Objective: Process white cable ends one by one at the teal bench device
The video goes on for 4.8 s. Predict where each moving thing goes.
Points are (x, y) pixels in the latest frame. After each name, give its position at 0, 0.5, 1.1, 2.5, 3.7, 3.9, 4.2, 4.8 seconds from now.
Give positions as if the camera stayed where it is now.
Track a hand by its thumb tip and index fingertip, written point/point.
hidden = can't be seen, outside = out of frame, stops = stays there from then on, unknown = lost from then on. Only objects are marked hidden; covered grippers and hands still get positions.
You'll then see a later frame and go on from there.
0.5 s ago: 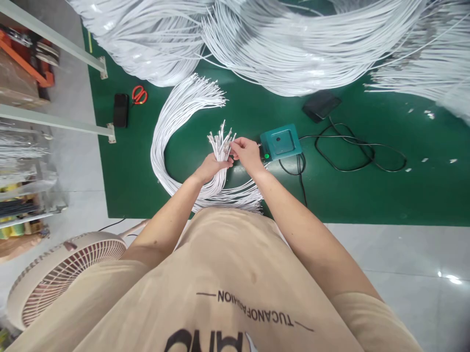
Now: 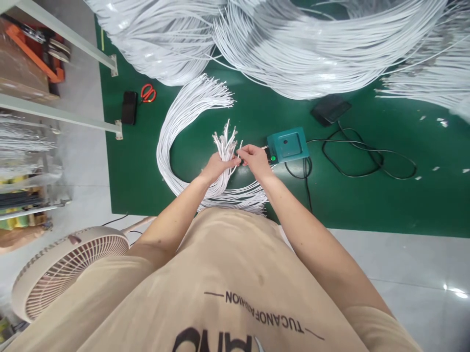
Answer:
left hand: (240, 160)/(236, 159) (239, 159)/(234, 157) (243, 159)/(241, 155) (241, 160)/(237, 157) (239, 161)/(240, 152) stops
right hand: (236, 150)/(239, 154) (238, 142)/(241, 149) (243, 153)/(248, 158) (242, 152)/(241, 148) (242, 156)/(241, 158) (253, 149)/(249, 147) (255, 151)/(250, 151) (266, 141)/(266, 130)

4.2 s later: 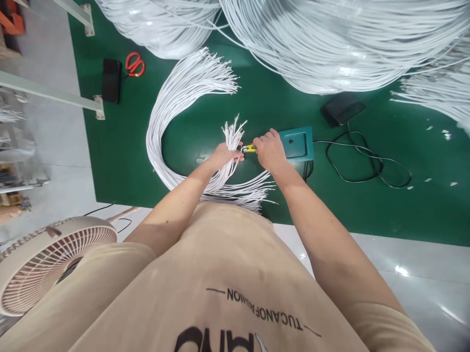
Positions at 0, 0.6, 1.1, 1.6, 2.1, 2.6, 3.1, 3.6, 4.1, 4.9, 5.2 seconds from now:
left hand: (243, 154)/(242, 144) (244, 156)/(244, 147) (238, 153)/(237, 145) (239, 155)/(236, 148) (232, 154)/(230, 143) (240, 158)/(235, 156) (242, 158)/(234, 154) (241, 159)/(237, 156) (242, 159)/(235, 155) (242, 164)/(243, 150) (241, 161)/(241, 150)
right hand: (257, 148)/(252, 147) (270, 138)/(272, 125) (236, 167)/(230, 163) (243, 190)/(241, 192) (236, 164)/(235, 168) (243, 151)/(241, 153) (241, 145)/(239, 146) (241, 149)/(243, 152) (243, 152)/(240, 146) (241, 154)/(243, 155) (242, 156)/(242, 157)

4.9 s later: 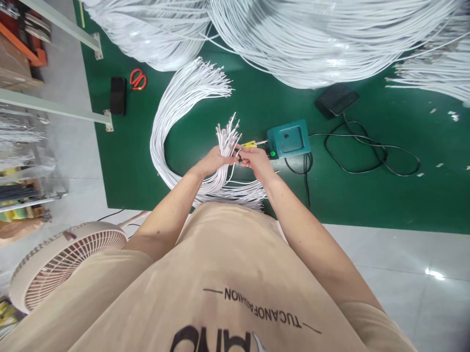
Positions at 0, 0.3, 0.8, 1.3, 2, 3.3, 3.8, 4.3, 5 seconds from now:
left hand: (239, 161)/(240, 148) (238, 159)/(238, 148) (239, 162)/(240, 149) (239, 158)/(240, 148) (242, 151)/(240, 142) (239, 153)/(236, 149) (240, 157)/(237, 149) (239, 160)/(232, 154) (239, 156)/(231, 152)
right hand: (238, 152)/(240, 153) (239, 154)/(240, 155) (238, 156)/(239, 154) (242, 152)/(239, 155) (255, 143)/(251, 144) (231, 172)/(229, 171) (243, 149)/(240, 153) (253, 127)/(249, 134) (236, 146)/(237, 149)

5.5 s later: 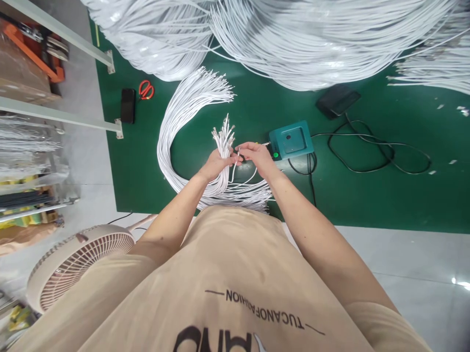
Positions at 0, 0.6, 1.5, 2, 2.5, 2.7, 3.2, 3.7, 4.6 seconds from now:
left hand: (241, 158)/(234, 154) (241, 157)/(233, 153) (241, 161)/(245, 150) (245, 154)/(243, 145) (243, 154)/(241, 144) (243, 155)/(241, 144) (243, 155)/(239, 143) (242, 155)/(241, 146) (247, 156)/(244, 149)
right hand: (239, 151)/(237, 149) (242, 152)/(246, 155) (243, 156)/(242, 158) (252, 146)/(249, 146) (248, 143)/(243, 145) (243, 140)/(244, 147) (245, 147)/(242, 145) (244, 148)/(242, 152) (257, 144)/(253, 142)

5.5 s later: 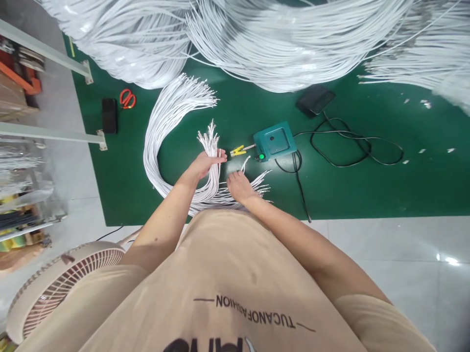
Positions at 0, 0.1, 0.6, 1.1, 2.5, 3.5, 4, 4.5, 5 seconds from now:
right hand: (230, 184)/(228, 188) (232, 193)/(230, 199) (225, 156)/(228, 157) (227, 158)/(225, 151) (244, 149)/(241, 149) (253, 140)/(253, 125) (226, 177)/(223, 176) (231, 173)/(228, 173) unknown

